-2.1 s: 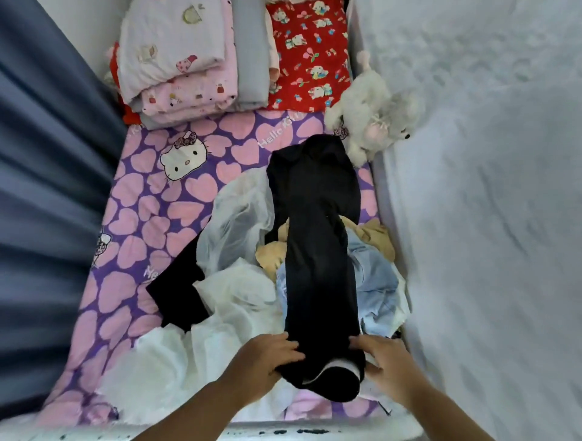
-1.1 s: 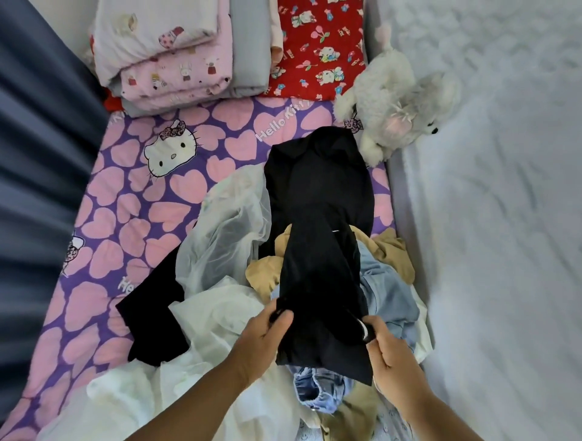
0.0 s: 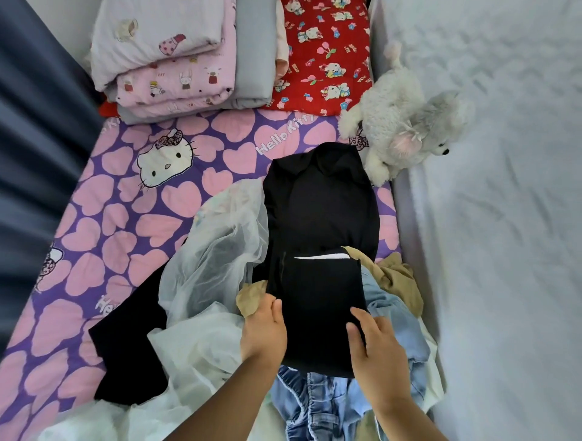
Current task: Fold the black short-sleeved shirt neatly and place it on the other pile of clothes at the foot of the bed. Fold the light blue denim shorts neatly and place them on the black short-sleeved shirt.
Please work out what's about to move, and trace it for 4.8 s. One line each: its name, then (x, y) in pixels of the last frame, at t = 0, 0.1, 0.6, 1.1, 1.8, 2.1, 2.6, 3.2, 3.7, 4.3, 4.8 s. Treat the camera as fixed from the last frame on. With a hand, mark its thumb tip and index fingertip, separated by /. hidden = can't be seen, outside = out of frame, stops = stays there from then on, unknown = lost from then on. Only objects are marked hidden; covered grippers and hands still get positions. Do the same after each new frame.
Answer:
black short-sleeved shirt with white trim: (320, 311) (319, 314) (314, 323) (314, 348) (346, 376) outside outside outside stops
light blue denim shorts: (332, 391) (332, 391) (332, 391) (332, 391) (332, 391) (332, 391) (332, 391) (332, 391) (332, 391) (355, 408) hidden
left hand: (273, 294)/(273, 301) (274, 296)/(271, 312) (281, 345)/(289, 352) (296, 356)/(287, 380) (332, 414)/(317, 365) outside outside outside (307, 401)/(295, 367) (333, 344)/(348, 340) (555, 431)/outside
right hand: (345, 322)/(349, 302) (331, 339)/(350, 307) (355, 356)/(359, 378) (335, 363)/(343, 389) (376, 396)/(381, 371) outside outside outside outside (352, 396)/(396, 355) outside

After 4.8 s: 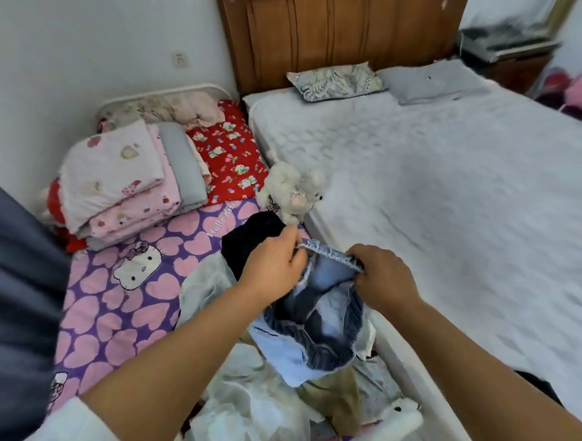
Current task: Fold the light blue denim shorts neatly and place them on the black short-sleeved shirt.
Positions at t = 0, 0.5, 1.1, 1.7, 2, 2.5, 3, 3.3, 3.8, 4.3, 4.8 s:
light blue denim shorts: (311, 314) (381, 286) (384, 312) (376, 303) (377, 307) (364, 300) (378, 336) (465, 288) (512, 241) (464, 310) (457, 292)
left hand: (304, 246)/(298, 248) (237, 231)/(255, 216) (278, 251)/(265, 237) (273, 205)/(283, 213) (333, 200)/(342, 213) (360, 248)/(373, 215) (348, 271)/(367, 249) (431, 237)/(448, 219) (469, 260)/(484, 248) (422, 335)/(425, 329) (423, 276)/(417, 269)
right hand: (360, 273)/(347, 259) (525, 194)/(485, 181) (497, 279)/(487, 210) (463, 198)/(476, 219) (413, 194)/(431, 206) (402, 244)/(400, 225) (415, 295)/(398, 265) (494, 254)/(492, 224) (522, 284)/(530, 270) (479, 364)/(481, 354) (485, 290)/(497, 280)

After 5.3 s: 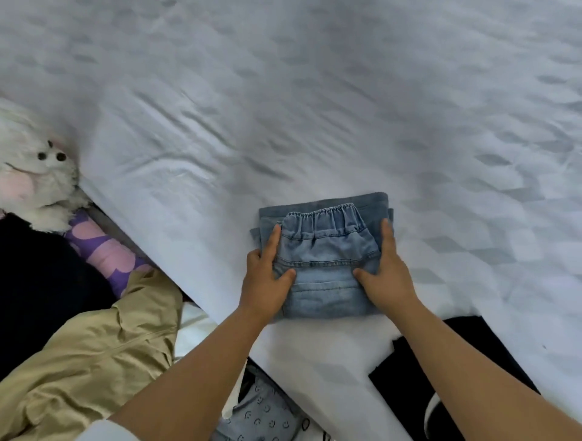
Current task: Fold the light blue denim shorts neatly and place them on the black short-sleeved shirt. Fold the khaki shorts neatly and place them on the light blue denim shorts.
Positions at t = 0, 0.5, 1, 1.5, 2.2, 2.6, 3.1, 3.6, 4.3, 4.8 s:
light blue denim shorts: (325, 259) hidden outside hidden hidden hidden hidden hidden hidden hidden
khaki shorts: (96, 364) (96, 364) (96, 364) (96, 364) (96, 364) (98, 420) outside hidden hidden hidden
left hand: (292, 265)/(278, 222) (414, 304)/(458, 274) (464, 428)/(479, 394) (302, 378)/(306, 353) outside outside outside unknown
right hand: (355, 267)/(386, 215) (559, 379)/outside outside (445, 418)/(470, 375) (131, 432)/(140, 412) (117, 436)/(123, 416) outside unknown

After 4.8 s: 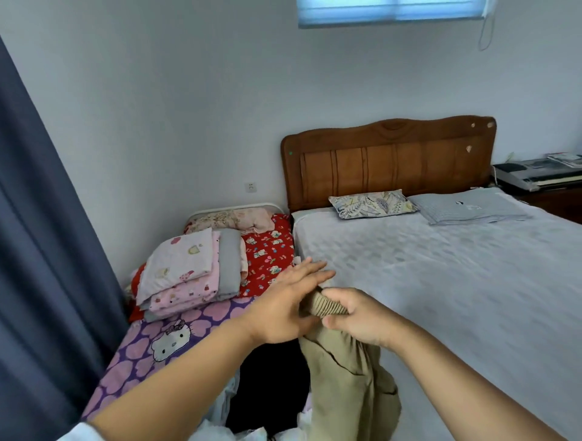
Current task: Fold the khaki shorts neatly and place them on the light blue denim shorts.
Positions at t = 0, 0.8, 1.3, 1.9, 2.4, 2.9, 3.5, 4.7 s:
khaki shorts: (347, 373) (328, 362) (316, 342) (304, 336) (308, 326) (329, 332) (440, 375) (448, 439)
left hand: (321, 317)/(334, 273) (272, 281)/(254, 280) (234, 276)/(242, 258) (250, 266)/(249, 264) (309, 290)/(308, 263) (329, 289)/(340, 273) (417, 321)/(428, 310) outside
right hand: (318, 316)/(311, 306) (387, 330)/(403, 321) (380, 300)/(351, 283) (356, 277)/(361, 284) (336, 294)/(313, 288) (365, 320)/(367, 310) (456, 339)/(466, 321) outside

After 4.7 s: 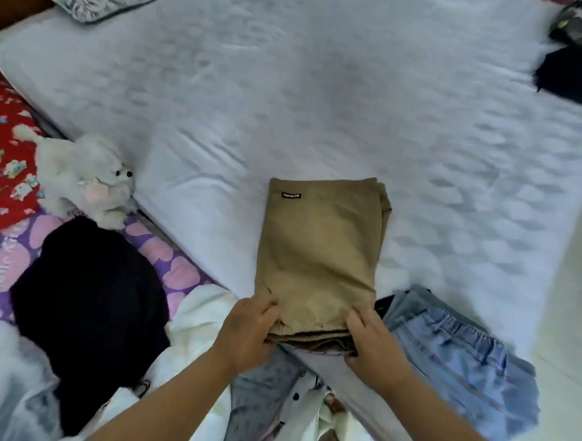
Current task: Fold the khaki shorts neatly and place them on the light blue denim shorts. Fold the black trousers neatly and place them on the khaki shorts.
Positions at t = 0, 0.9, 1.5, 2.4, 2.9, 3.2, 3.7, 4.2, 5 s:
khaki shorts: (320, 262) (321, 246) (322, 253) (320, 255) (455, 317) (434, 359) (438, 345) (438, 345) hidden
left hand: (263, 351)/(272, 329) (286, 202)/(274, 182) (295, 238)/(288, 215) (299, 243)/(302, 209) (438, 298)/(468, 252) (413, 333)/(425, 304) (352, 336)/(349, 325) (206, 396)/(208, 385) (108, 377)/(97, 369)
right hand: (349, 351)/(344, 325) (343, 209)/(362, 177) (335, 241)/(350, 215) (363, 248)/(355, 213) (540, 379)/outside (534, 422)/(552, 401) (392, 337)/(401, 359) (227, 359)/(236, 362) (130, 395)/(140, 396)

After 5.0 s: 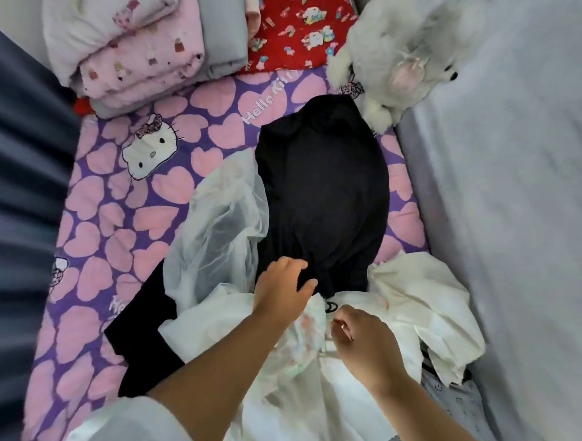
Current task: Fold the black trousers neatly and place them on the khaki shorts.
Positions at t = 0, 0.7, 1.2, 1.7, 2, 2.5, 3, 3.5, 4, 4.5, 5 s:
black drawstring trousers: (321, 195) (306, 224) (347, 276) hidden hidden hidden hidden hidden hidden hidden hidden
left hand: (315, 275)/(303, 257) (322, 209)/(317, 190) unknown
right hand: (334, 315)/(336, 321) (330, 274)/(342, 233) unknown

